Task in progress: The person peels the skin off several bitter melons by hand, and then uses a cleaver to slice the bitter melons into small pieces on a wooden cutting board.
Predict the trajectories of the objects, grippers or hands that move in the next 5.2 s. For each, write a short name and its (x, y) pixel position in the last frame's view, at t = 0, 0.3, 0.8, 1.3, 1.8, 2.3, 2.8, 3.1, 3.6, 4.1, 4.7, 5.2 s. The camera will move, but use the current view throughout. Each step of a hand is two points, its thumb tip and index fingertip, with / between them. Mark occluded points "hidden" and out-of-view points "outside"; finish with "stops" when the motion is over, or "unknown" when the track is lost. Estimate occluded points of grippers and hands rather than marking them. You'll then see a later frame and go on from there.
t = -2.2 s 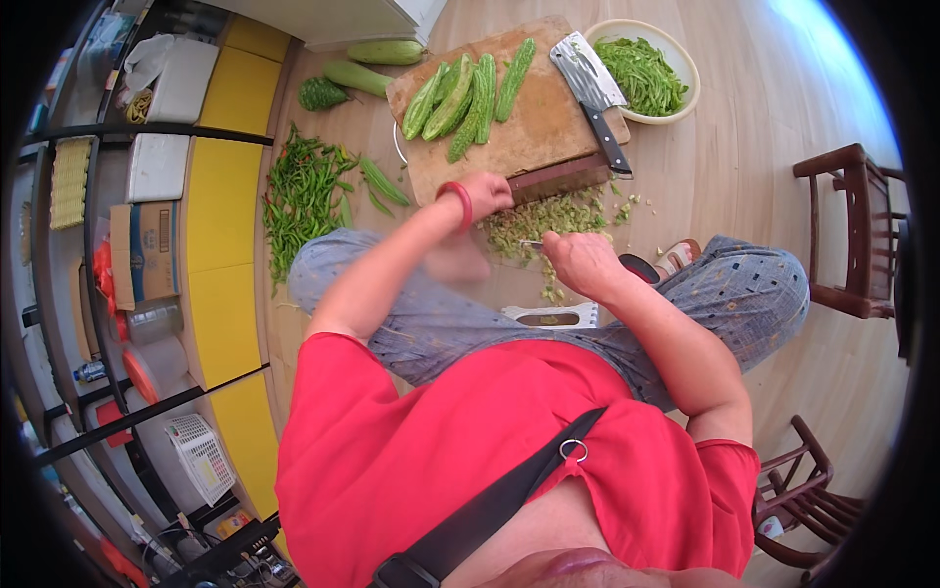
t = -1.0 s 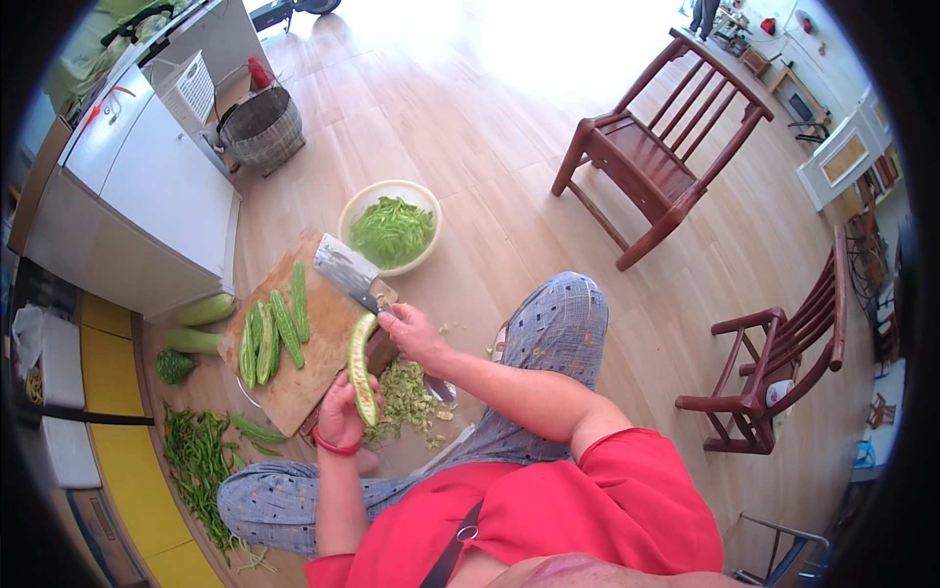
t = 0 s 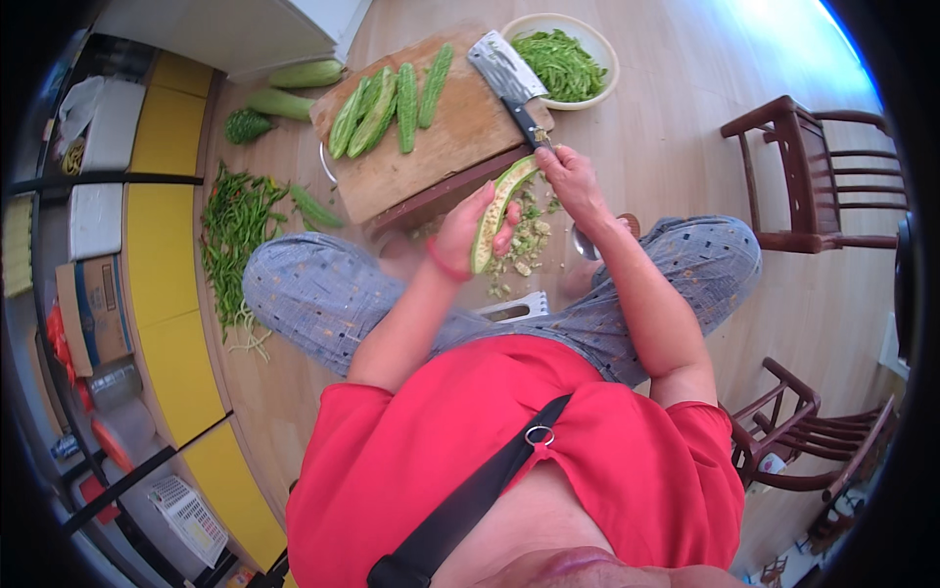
curved bitter melon half: (493, 210) (480, 208) (465, 178) (474, 163) (481, 160) (479, 158) (479, 157) (479, 155) (477, 159) (473, 163) stops
small metal scraper: (542, 141) (519, 157) (496, 141) hidden hidden hidden hidden hidden (495, 136) (489, 148) (482, 162) (471, 183)
left hand: (488, 189)/(517, 190) (478, 190)/(495, 174) (457, 160)/(478, 169) (465, 161)/(482, 177) (477, 164)/(482, 184) (475, 164)/(481, 182) (471, 162)/(489, 182) (471, 162)/(477, 180) (470, 163)/(483, 178) (456, 158)/(475, 180) (458, 158)/(478, 179) (454, 155)/(470, 176)
right hand: (539, 154)/(540, 165) (534, 170)/(538, 172) (510, 149)/(515, 152) (488, 176)/(501, 169) (509, 163)/(514, 161) (495, 168)/(505, 167) (498, 155)/(509, 153) (489, 167)/(496, 166) (505, 153)/(516, 152) (485, 185)/(494, 181) (494, 173)/(501, 173) (476, 201)/(490, 194)

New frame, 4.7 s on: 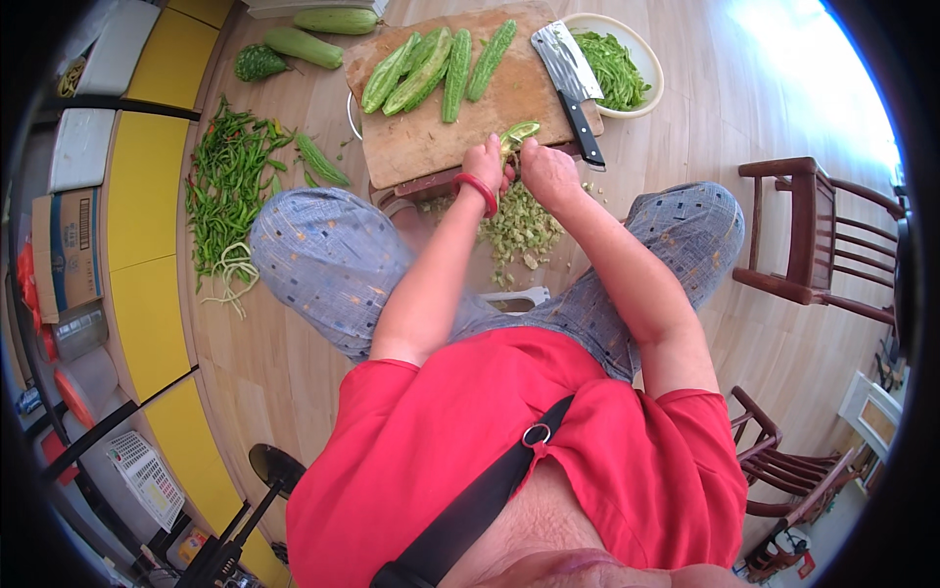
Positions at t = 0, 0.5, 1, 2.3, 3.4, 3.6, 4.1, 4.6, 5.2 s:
curved bitter melon half: (508, 143) (505, 144) (491, 146) (507, 126) (510, 130) (510, 129) (513, 122) (515, 122) (505, 120)
small metal scraper: (517, 144) (503, 163) (515, 109) (487, 144) hidden hidden (504, 130) (488, 139) (491, 141)
left hand: (493, 135)/(508, 159) (490, 131)/(499, 154) (495, 112)/(501, 130) (469, 139)/(470, 145) (466, 136)/(471, 139) (464, 134)/(470, 136) (465, 135)/(468, 138) (474, 130)/(463, 135) (496, 130)/(480, 129)
right hand: (527, 157)/(533, 159) (506, 182)/(520, 177) (519, 122)/(533, 121) (506, 157)/(512, 158) (504, 153)/(509, 156) (505, 152)/(510, 153) (518, 142)/(522, 146) (504, 151)/(507, 152) (502, 151)/(506, 152)

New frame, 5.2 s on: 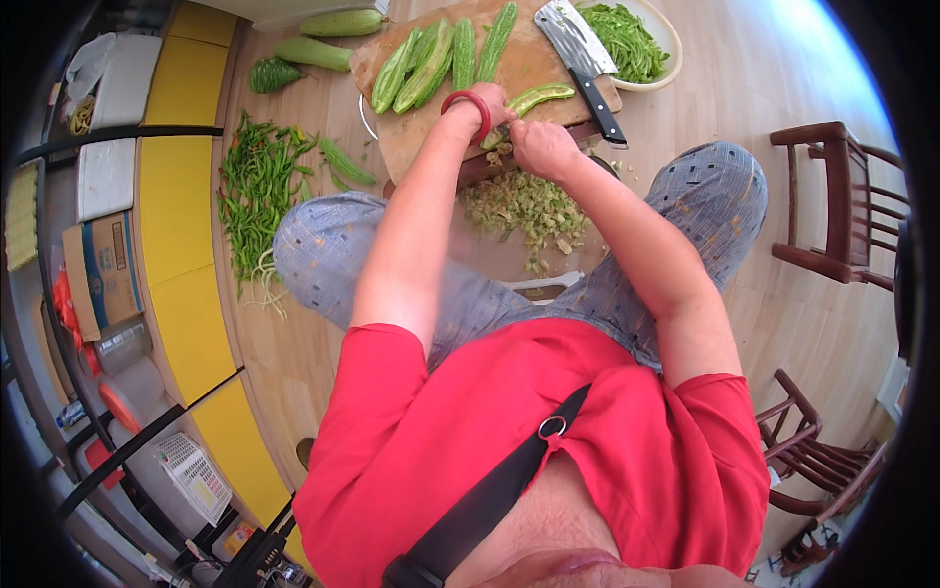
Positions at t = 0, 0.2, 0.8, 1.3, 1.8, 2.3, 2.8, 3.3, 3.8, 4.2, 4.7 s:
curved bitter melon half: (521, 104) (522, 104) (524, 101) (521, 102) (511, 97) (408, 68) stops
straight bitter melon half: (464, 54) (464, 54) (464, 54) (464, 54) (464, 54) (464, 54) (464, 54) (464, 54) (462, 53) (469, 67) (514, 133)
small metal scraper: (509, 128) (510, 128) (513, 130) (518, 136) (522, 143) (524, 157) (565, 154) (570, 158) (562, 170) (562, 169) (563, 136)
left hand: (514, 115)/(498, 116) (515, 115)/(500, 115) (521, 113)/(504, 112) (517, 111)/(501, 109) (510, 109)/(493, 112) (412, 86)/(401, 87) (546, 152)/(542, 116) (528, 179)/(527, 161) (459, 92)/(454, 79) (460, 94)/(452, 74) (482, 142)/(508, 137)
right hand: (521, 137)/(526, 137) (521, 143)/(525, 143) (532, 142)/(537, 144) (537, 147)/(541, 150) (537, 157)/(545, 160) (538, 169)/(550, 172) (573, 166)/(583, 174) (576, 170)/(584, 176) (570, 187)/(576, 191) (569, 182)/(577, 187) (569, 146)/(578, 152)

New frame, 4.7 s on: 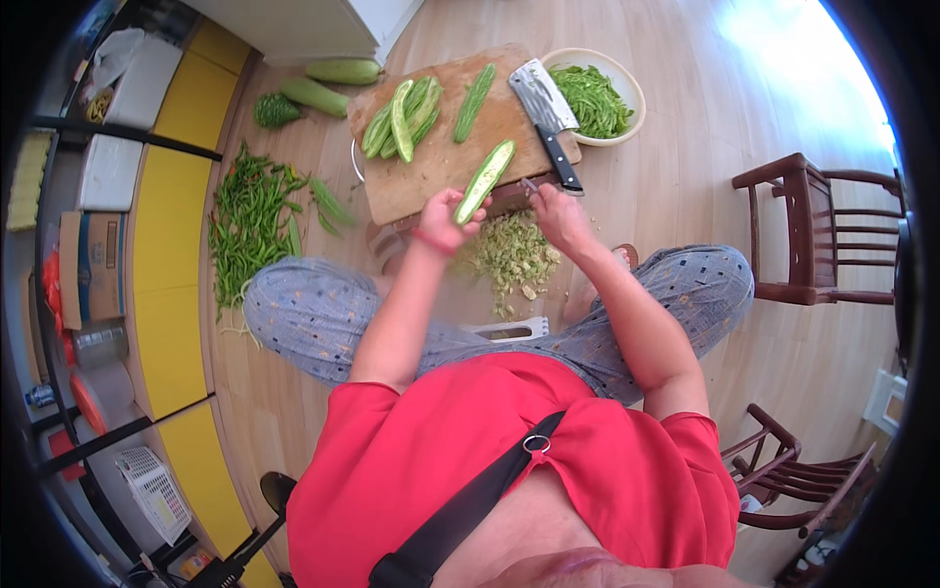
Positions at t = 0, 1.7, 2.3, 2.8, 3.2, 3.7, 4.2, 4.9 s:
small metal scraper: (530, 187) (508, 174) (508, 168) (501, 185) (497, 195) (521, 153) (513, 158) (503, 176)
left hand: (457, 191)/(481, 187) (487, 170)/(498, 163) (485, 172)/(502, 172) (487, 170)/(498, 164) (485, 166)/(495, 163) (487, 174)/(498, 169) (491, 178)/(503, 174) (484, 171)/(499, 173)
right hand: (535, 196)/(544, 203) (520, 188)/(526, 190) (517, 181)/(525, 181) (512, 192)/(524, 194) (516, 203)/(523, 204) (535, 169)/(538, 171) (524, 171)/(529, 172) (519, 183)/(525, 186)

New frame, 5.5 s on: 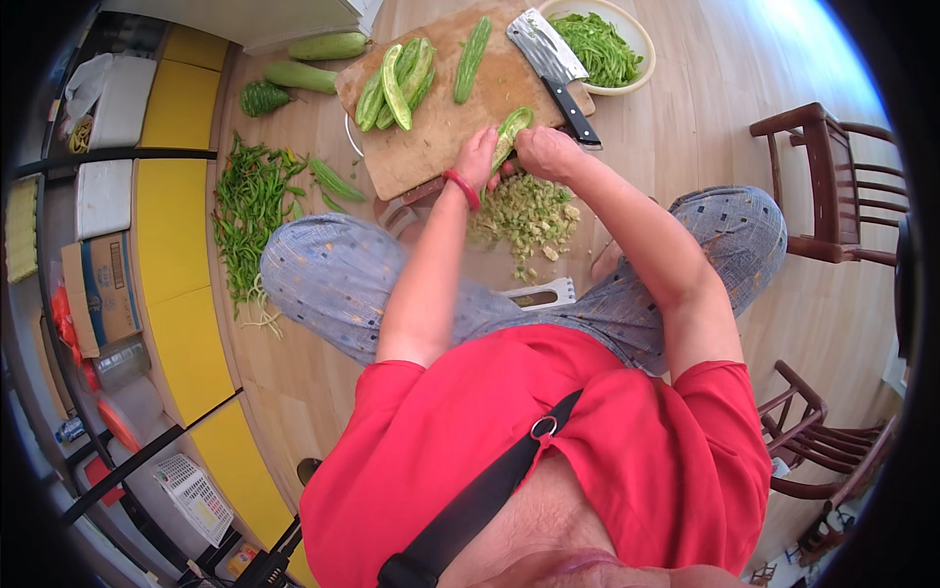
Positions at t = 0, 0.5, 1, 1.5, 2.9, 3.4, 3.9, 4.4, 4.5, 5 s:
straight bitter melon half: (501, 148) (492, 161) (492, 164) (497, 163) (493, 148) (494, 146) (473, 134) (487, 157) (482, 153) (435, 128)
small metal scraper: hidden hidden hidden hidden hidden hidden hidden (523, 103) (512, 109) (498, 203)
left hand: (494, 130)/(507, 132) (492, 138)/(506, 155) (483, 142)/(499, 158) (489, 139)/(510, 157) (479, 130)/(505, 141) (478, 126)/(507, 139) (457, 116)/(489, 125) (470, 134)/(498, 138) (465, 131)/(493, 134) (419, 111)/(439, 108)
right hand: (521, 151)/(533, 151) (501, 169)/(525, 169) (509, 177)/(526, 172) (511, 162)/(538, 160) (513, 183)/(520, 187) (512, 177)/(516, 176) (514, 187)/(516, 183) (520, 124)/(536, 121) (504, 136)/(517, 129) (503, 220)/(520, 214)

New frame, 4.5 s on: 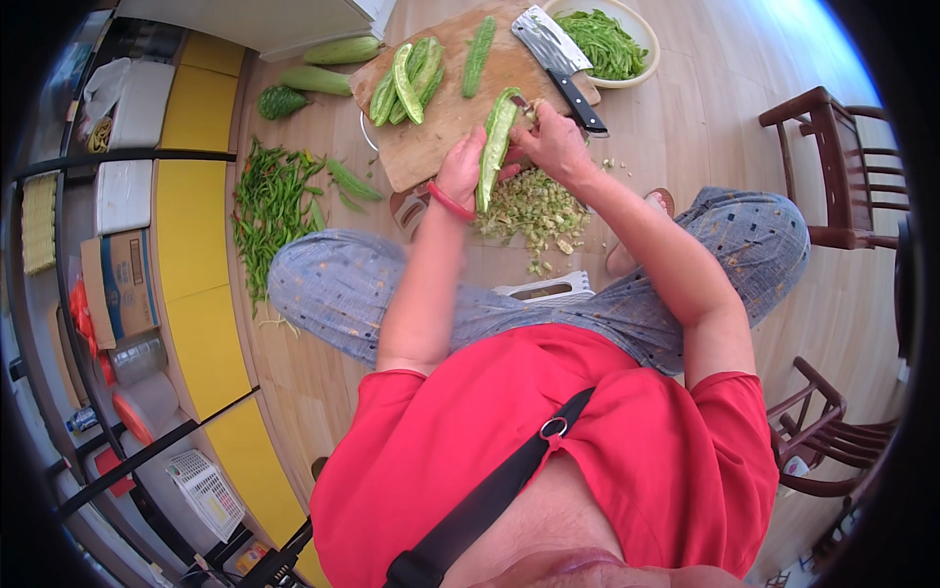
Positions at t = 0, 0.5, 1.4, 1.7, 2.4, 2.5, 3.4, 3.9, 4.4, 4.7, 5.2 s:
straight bitter melon half: (495, 147) (446, 124) (409, 74) (403, 59) (408, 58) (398, 64) (406, 60) (413, 60) (409, 71) stops
small metal scraper: (523, 103) (511, 196) (511, 213) (506, 218) (513, 213) (506, 219) (514, 215) (516, 216) stops
left hand: (477, 126)/(506, 128) (431, 107)/(451, 104) (404, 71)/(396, 67) (412, 83)/(405, 87) (405, 80)/(399, 84) (402, 78)/(396, 84) (406, 80)/(400, 82) (417, 84)/(413, 84) (514, 180)/(524, 164) (516, 167)/(527, 149) (540, 166)/(541, 160)
right hand: (516, 129)/(529, 123) (517, 213)/(534, 207) (523, 229)/(538, 222) (518, 234)/(537, 227) (522, 229)/(538, 223) (523, 230)/(539, 224) (531, 233)/(543, 226) (532, 233)/(544, 227) (534, 231)/(550, 225) (534, 232)/(551, 225) (539, 225)/(550, 220)

